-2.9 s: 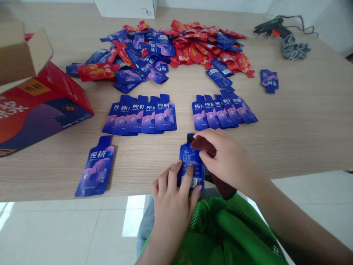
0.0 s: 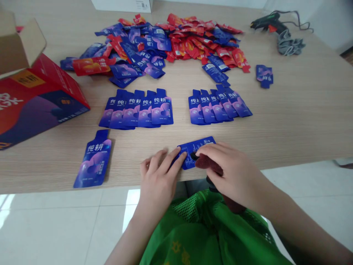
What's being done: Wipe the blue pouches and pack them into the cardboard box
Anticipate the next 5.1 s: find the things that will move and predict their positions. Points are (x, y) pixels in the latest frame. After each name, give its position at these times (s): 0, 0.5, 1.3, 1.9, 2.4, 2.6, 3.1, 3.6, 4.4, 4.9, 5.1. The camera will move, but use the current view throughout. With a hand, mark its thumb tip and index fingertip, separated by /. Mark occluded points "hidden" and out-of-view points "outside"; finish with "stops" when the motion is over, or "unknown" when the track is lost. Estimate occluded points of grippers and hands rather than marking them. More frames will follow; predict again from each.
dark maroon cloth: (221, 177) (241, 177) (252, 167) (270, 187) (225, 160) (198, 152) (193, 147) (194, 147) (213, 163) (211, 160) (213, 167)
blue pouch: (195, 152) (193, 152) (195, 154) (189, 160) (187, 158) (188, 163) (188, 162) (189, 162) (188, 159) stops
left hand: (173, 168)/(185, 154) (171, 167)/(183, 155) (178, 169)/(187, 156) (180, 141)/(178, 144) (193, 180)/(191, 159) (193, 179)/(189, 162) (194, 180)/(190, 161) (194, 179)/(190, 160) (195, 176)/(177, 149) (196, 176)/(176, 146) (196, 176)/(176, 144)
right hand: (210, 164)/(195, 158) (227, 160)/(215, 160) (236, 144)/(228, 137) (247, 158)/(235, 150) (210, 143)/(197, 140) (180, 143)/(171, 144) (180, 139)/(173, 142) (179, 143)/(170, 141) (196, 153)/(184, 151) (195, 146)/(182, 137) (201, 163)/(184, 152)

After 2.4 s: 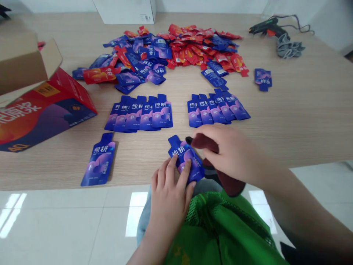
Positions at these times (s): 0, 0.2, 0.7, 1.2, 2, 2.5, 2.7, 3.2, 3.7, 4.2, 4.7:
dark maroon cloth: (220, 162) (196, 154) (191, 149) (192, 149) (210, 165) (208, 162) (211, 169) (203, 167) (204, 174) (227, 188) (224, 194)
blue pouch: (186, 160) (187, 164) (186, 164) (188, 164) (187, 161) (187, 159) (187, 159) (186, 159) (186, 159) (185, 160) (158, 165)
left hand: (191, 181)/(189, 161) (191, 181)/(188, 164) (192, 181)/(189, 163) (192, 181)/(189, 162) (194, 178)/(176, 152) (194, 178)/(176, 148) (195, 178)/(175, 146) (194, 177)/(175, 149) (196, 178)/(174, 147) (184, 182)/(182, 151) (146, 194)/(166, 177)
right hand: (206, 146)/(194, 143) (179, 145)/(171, 146) (179, 141)/(172, 144) (178, 145)/(170, 144) (194, 155)/(183, 153) (193, 148)/(181, 140) (199, 165)/(183, 154) (189, 158)/(176, 158) (190, 164)/(179, 169) (213, 169)/(193, 160) (215, 177)/(193, 169)

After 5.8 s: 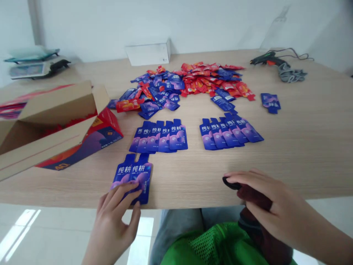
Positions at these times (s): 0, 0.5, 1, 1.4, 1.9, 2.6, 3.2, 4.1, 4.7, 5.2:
dark maroon cloth: (262, 219) (291, 198) (307, 189) (341, 222) (291, 217) (239, 191) (221, 180) (227, 189) (248, 205) (237, 197)
blue pouch: (169, 103) (169, 103) (170, 98) (202, 164) (205, 184) (205, 185) (206, 186) (205, 184) (205, 181) (203, 175)
left hand: (137, 202)/(143, 192) (170, 103)/(166, 106) (171, 91)/(166, 93) (201, 157)/(188, 143) (202, 192)/(201, 175) (207, 197)/(207, 179) (208, 197)/(207, 180) (207, 195)/(206, 178) (212, 192)/(206, 176) (212, 195)/(200, 171)
right hand: (251, 195)/(228, 180) (278, 185)/(262, 170) (294, 182)/(277, 165) (318, 200)/(302, 181) (273, 192)/(254, 178) (216, 161)/(207, 162) (206, 160)/(197, 162) (208, 166)/(200, 165) (216, 172)/(208, 173) (215, 174)/(206, 170)

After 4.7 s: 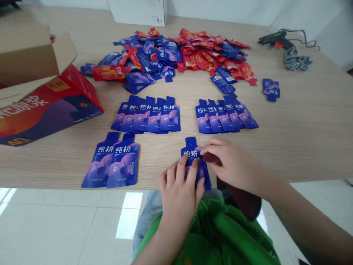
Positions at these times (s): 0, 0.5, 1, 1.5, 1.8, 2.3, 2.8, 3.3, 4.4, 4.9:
dark maroon cloth: (236, 188) (226, 180) (225, 177) (223, 181) (220, 186) (205, 172) (213, 180) (212, 185) (233, 187) (241, 194)
blue pouch: (195, 165) (194, 159) (194, 160) (194, 160) (193, 159) (190, 159) (192, 157) stops
left hand: (202, 176)/(196, 160) (201, 178)/(191, 155) (201, 178)/(190, 154) (199, 178)/(184, 146) (198, 177)/(182, 146) (190, 175)/(181, 147) (197, 178)/(181, 144) (196, 174)/(173, 140) (184, 174)/(187, 155) (185, 170)/(188, 154)
right hand: (208, 156)/(199, 157) (207, 158)/(197, 154) (208, 153)/(198, 148) (211, 161)/(197, 155) (203, 170)/(188, 162) (189, 158)/(184, 142) (204, 167)/(188, 162) (202, 175)/(188, 177) (224, 168)/(212, 161) (226, 172)/(216, 170)

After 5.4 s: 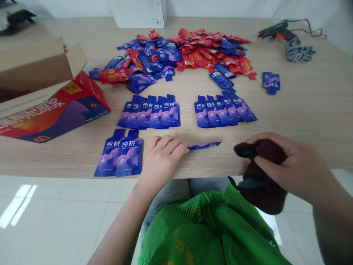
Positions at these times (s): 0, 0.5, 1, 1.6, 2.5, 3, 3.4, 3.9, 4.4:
dark maroon cloth: (265, 175) (265, 179) (199, 168) (218, 164) (224, 173) (213, 175) (221, 172) (232, 172) (236, 172)
blue pouch: (201, 146) (202, 152) (190, 154) (195, 153) (196, 153) (198, 152) (195, 150) (197, 151) (192, 156)
left hand: (185, 151)/(185, 149) (185, 143)/(183, 134) (182, 169)/(184, 154) (185, 168)/(184, 153) (183, 168)/(183, 153) (182, 169)/(184, 157) (181, 173)/(186, 162) (193, 161)/(205, 152) (188, 163)/(184, 149)
right hand: (258, 154)/(247, 144) (255, 156)/(245, 149) (195, 149)/(186, 144) (206, 146)/(198, 142) (214, 159)/(204, 152) (204, 167)/(195, 166) (217, 159)/(206, 155) (226, 152)/(218, 145) (228, 155)/(218, 148)

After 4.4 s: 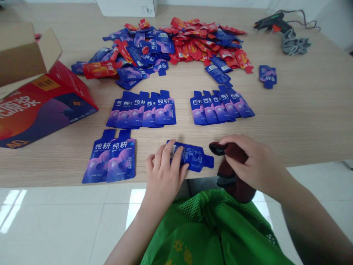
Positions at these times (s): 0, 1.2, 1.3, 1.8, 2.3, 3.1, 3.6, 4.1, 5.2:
dark maroon cloth: (236, 172) (240, 178) (241, 177) (245, 182) (249, 182) (272, 161) (275, 167) (305, 191) (215, 156)
blue pouch: (189, 156) (149, 155) (133, 166) (140, 158) stops
blue pouch: (131, 75) (131, 75) (131, 75) (131, 75) (131, 75) (132, 73) (132, 71) (157, 82) (191, 157)
left hand: (185, 163)/(181, 148) (140, 166)/(145, 172) (124, 165)/(129, 169) (129, 155)/(126, 153) (141, 151)/(139, 147) unknown
right hand: (228, 153)/(217, 146) (233, 158)/(222, 149) (233, 158)/(223, 148) (238, 161)/(230, 153) (243, 161)/(233, 151) (265, 155)/(260, 144) (269, 160)/(261, 152) (294, 170)/(291, 156) (207, 137)/(198, 131)

